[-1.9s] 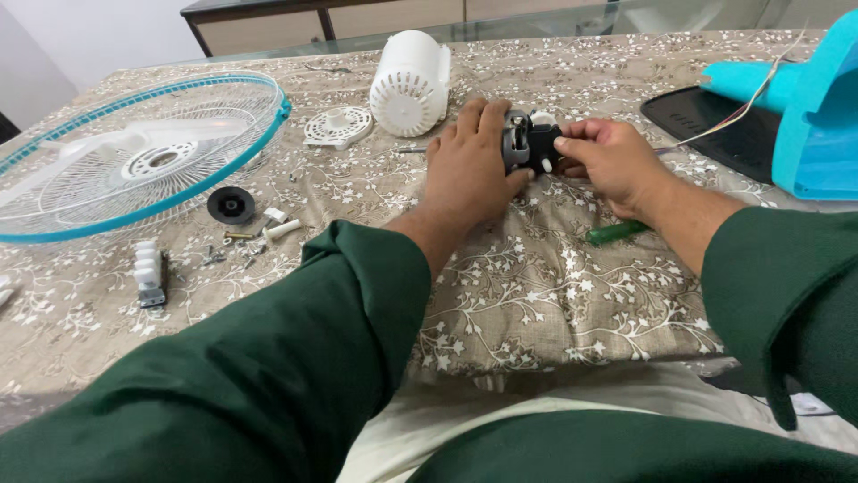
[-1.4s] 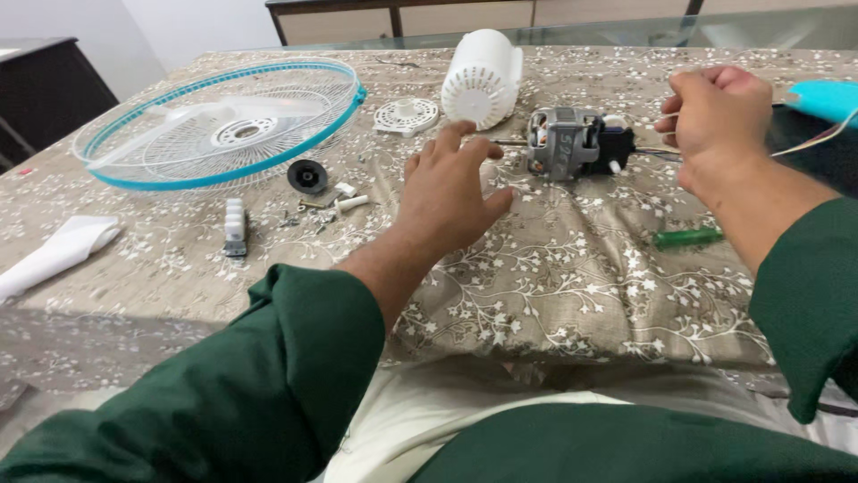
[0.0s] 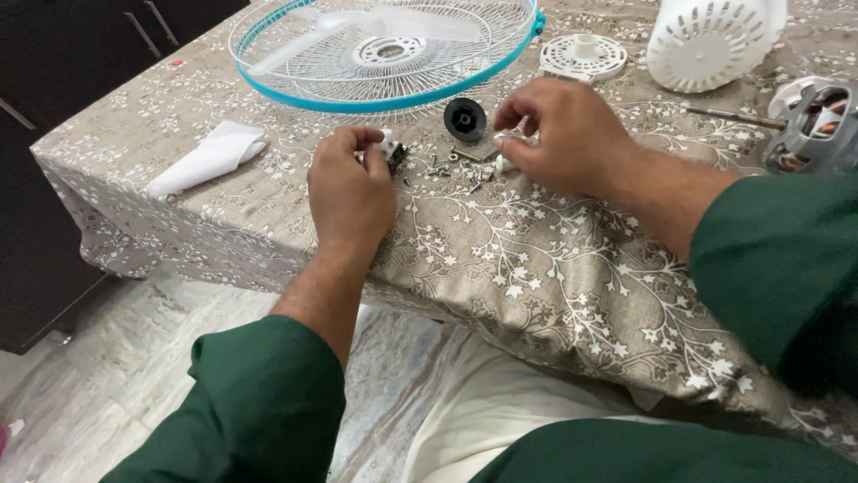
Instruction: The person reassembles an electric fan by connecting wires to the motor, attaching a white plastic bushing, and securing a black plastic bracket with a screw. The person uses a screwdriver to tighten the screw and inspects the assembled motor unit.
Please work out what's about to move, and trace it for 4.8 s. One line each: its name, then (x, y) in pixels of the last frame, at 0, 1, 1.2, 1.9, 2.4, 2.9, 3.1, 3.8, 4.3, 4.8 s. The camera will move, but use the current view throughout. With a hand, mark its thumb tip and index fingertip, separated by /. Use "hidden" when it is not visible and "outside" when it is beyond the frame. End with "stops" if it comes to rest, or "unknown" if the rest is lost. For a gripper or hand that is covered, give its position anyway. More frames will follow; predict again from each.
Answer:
small silver screw: hidden hidden hidden hidden hidden hidden hidden hidden (538, 156) (645, 198)
left hand: (373, 145)/(376, 142) (411, 180)/(402, 165) (412, 186)/(404, 175) (422, 160)/(408, 160) (431, 168)/(424, 163) (430, 178)/(426, 169) (425, 171)/(419, 165) (401, 144)/(395, 145) (408, 154)/(398, 154) (427, 171)/(419, 164)
right hand: (500, 146)/(505, 131) (444, 175)/(451, 164) (450, 174)/(457, 163) (467, 169)/(475, 164) (459, 174)/(458, 169) (467, 148)/(471, 146) (463, 157)/(467, 155) (447, 158)/(458, 151) (551, 164)/(546, 153) (663, 196)/(646, 188)

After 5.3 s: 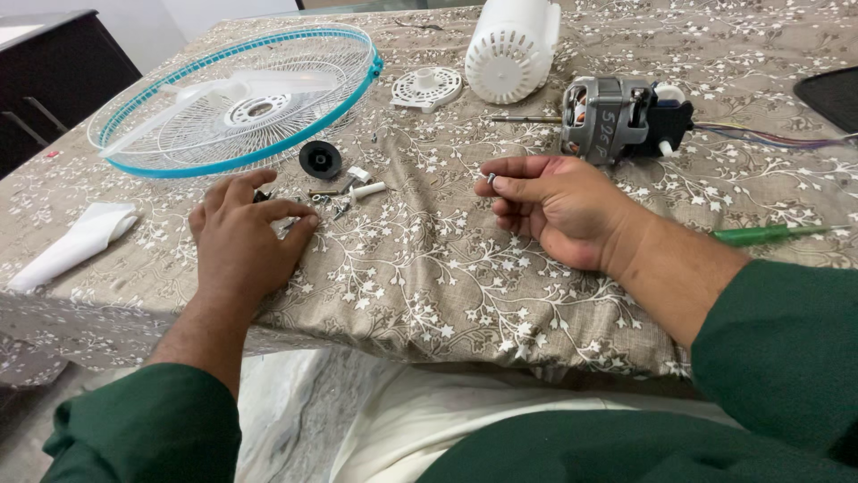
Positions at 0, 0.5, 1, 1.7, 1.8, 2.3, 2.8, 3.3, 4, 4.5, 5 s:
grey metal fan motor with black gearbox: (614, 119) (614, 119) (614, 119) (614, 119) (614, 119) (614, 119) (614, 119) (623, 128) (630, 127) (633, 125) (636, 118)
small silver screw: (491, 177) (495, 179) (496, 180) (495, 178) (498, 176) (549, 147) (704, 135) (711, 95) (685, 102) (692, 103) (702, 120)
small silver screw: hidden hidden hidden hidden (353, 171) (512, 158) hidden hidden hidden hidden hidden
left hand: (313, 225)/(307, 215) (308, 220)/(298, 213) (317, 215)/(316, 207) (338, 196)/(335, 188) (351, 178)/(351, 176) (500, 159)/(510, 149) (607, 207)/(613, 195) (640, 134)/(650, 76) (644, 132)/(664, 80) (627, 153)/(653, 74) (655, 106)/(635, 75)
right hand: (505, 179)/(488, 175) (508, 180)/(498, 176) (510, 179)/(502, 175) (513, 182)/(501, 175) (514, 180)/(503, 173) (569, 152)/(555, 142) (722, 147)/(715, 136) (716, 104)/(721, 98) (689, 111)/(693, 108) (703, 109)/(709, 107) (711, 129)/(709, 124)

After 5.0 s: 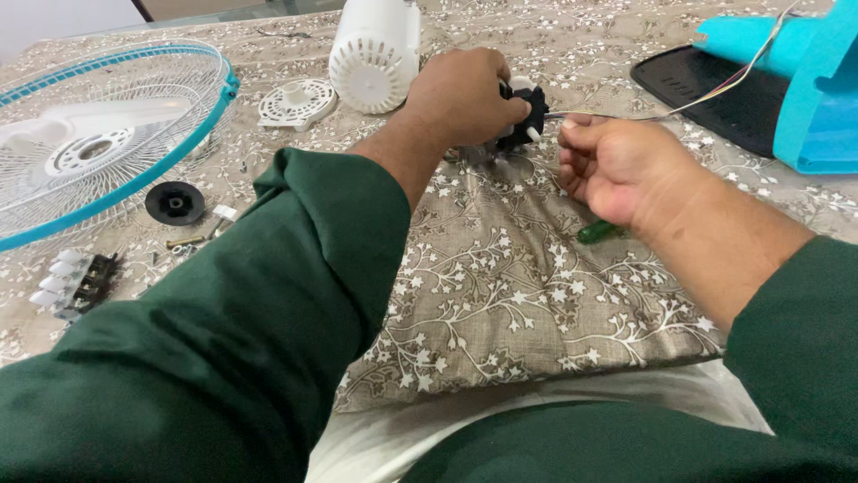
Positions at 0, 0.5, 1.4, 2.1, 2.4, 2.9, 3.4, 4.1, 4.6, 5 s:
grey metal fan motor with black gearbox: (516, 118) (501, 114) (486, 114) stops
green screwdriver: (599, 232) (599, 232) (599, 232) (599, 232) (599, 232) (599, 232) (599, 232) (599, 232) (599, 232) (578, 204)
small silver screw: (563, 121) (526, 137) hidden hidden hidden hidden hidden hidden hidden hidden
left hand: (519, 112)/(498, 83) (515, 99)/(488, 80) (496, 87)/(473, 74) stops
right hand: (571, 129)/(569, 123) (531, 141)/(530, 137) (511, 128)/(507, 130) (550, 142)/(550, 141) (516, 134)/(513, 142) (517, 127)/(512, 133) (511, 125)/(508, 123) (508, 123)/(500, 129) (550, 177)/(563, 170) (559, 202)/(572, 184)

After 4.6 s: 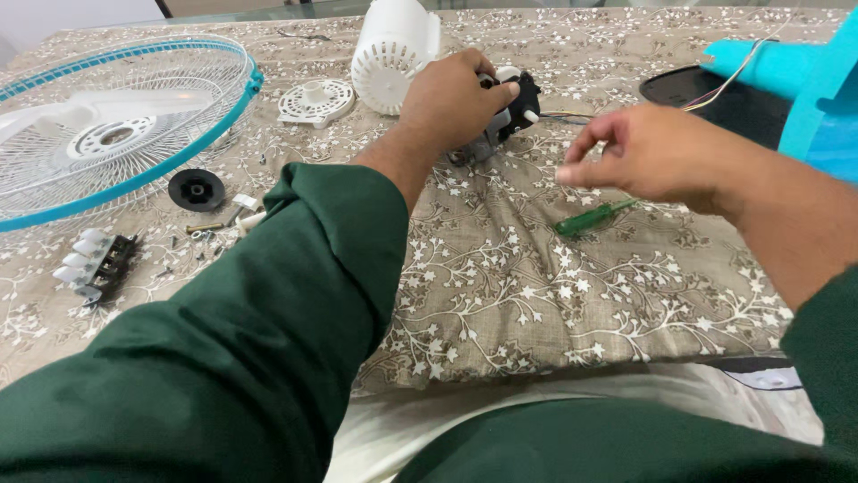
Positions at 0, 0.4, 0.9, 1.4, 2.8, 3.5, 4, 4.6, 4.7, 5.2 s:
green screwdriver: (593, 217) (598, 201) (546, 156) (545, 165) (541, 172) (540, 174) (537, 168) (532, 157) (530, 154) (545, 178)
right hand: (561, 181)/(573, 175) (570, 204)/(582, 188) (558, 166)/(567, 172) (558, 167)/(553, 179) (541, 155)/(537, 172) (542, 160)/(538, 165) (536, 156)/(534, 162) (532, 144)/(526, 151) (537, 137)/(536, 152) (530, 139)/(519, 144)

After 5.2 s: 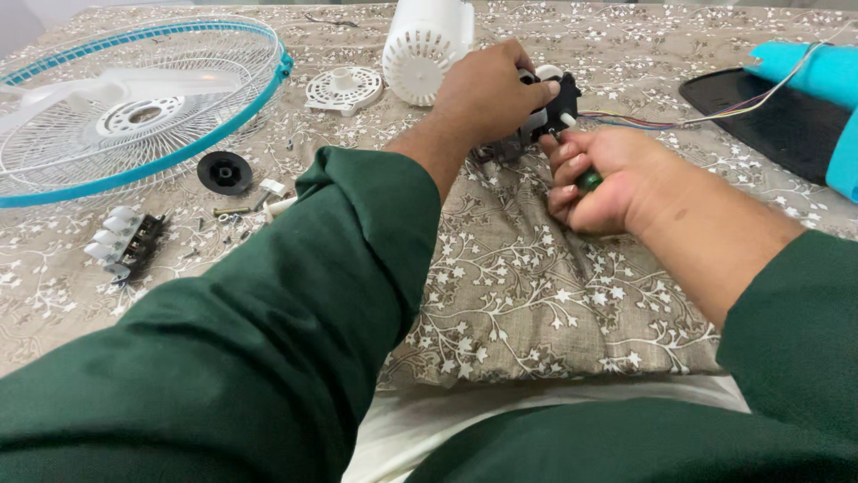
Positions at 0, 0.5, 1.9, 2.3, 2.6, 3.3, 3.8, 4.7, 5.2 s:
green screwdriver: (585, 176) (539, 170) (631, 83) (631, 82) (621, 89) (621, 85) (621, 93) (611, 96) (610, 102)
left hand: (553, 90)/(520, 69) (553, 90)/(524, 70) (561, 103)/(533, 80) (559, 102)/(532, 78) (562, 102)/(533, 78) (562, 102)/(533, 79) (562, 105)/(535, 82) (559, 120)/(541, 80) (548, 151)/(542, 100)
right hand: (563, 136)/(552, 140) (513, 199)/(519, 186) (577, 108)/(591, 104) (576, 106)/(593, 111) (579, 107)/(593, 115) (581, 94)/(591, 105) (588, 92)/(588, 105) (587, 110)/(579, 105) (602, 103)/(586, 111)

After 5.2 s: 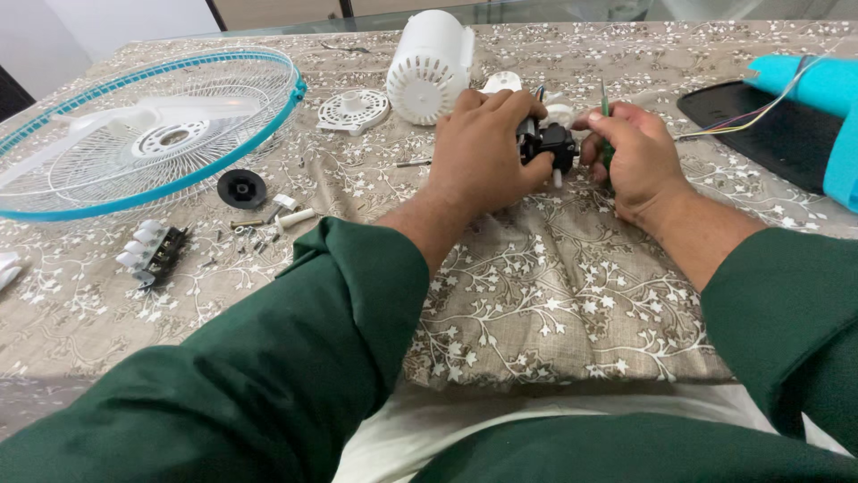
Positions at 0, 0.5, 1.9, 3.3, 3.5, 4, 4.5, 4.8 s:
green screwdriver: (605, 114) (608, 115) (597, 143) (588, 136) (590, 134) (601, 133) (588, 138) (591, 155)
left hand: (543, 163)/(536, 114) (551, 180)/(549, 133) (547, 134)/(528, 105) (547, 134)/(528, 102) (547, 133)/(527, 104) (547, 133)/(528, 102) (549, 134)/(531, 110) (543, 120)/(525, 113)
right hand: (597, 116)/(582, 123) (599, 112)/(592, 126) (597, 160)/(588, 142) (586, 145)/(605, 140) (603, 140)/(609, 132) (601, 136)/(606, 129) (597, 138)/(601, 146) (588, 147)/(594, 153)

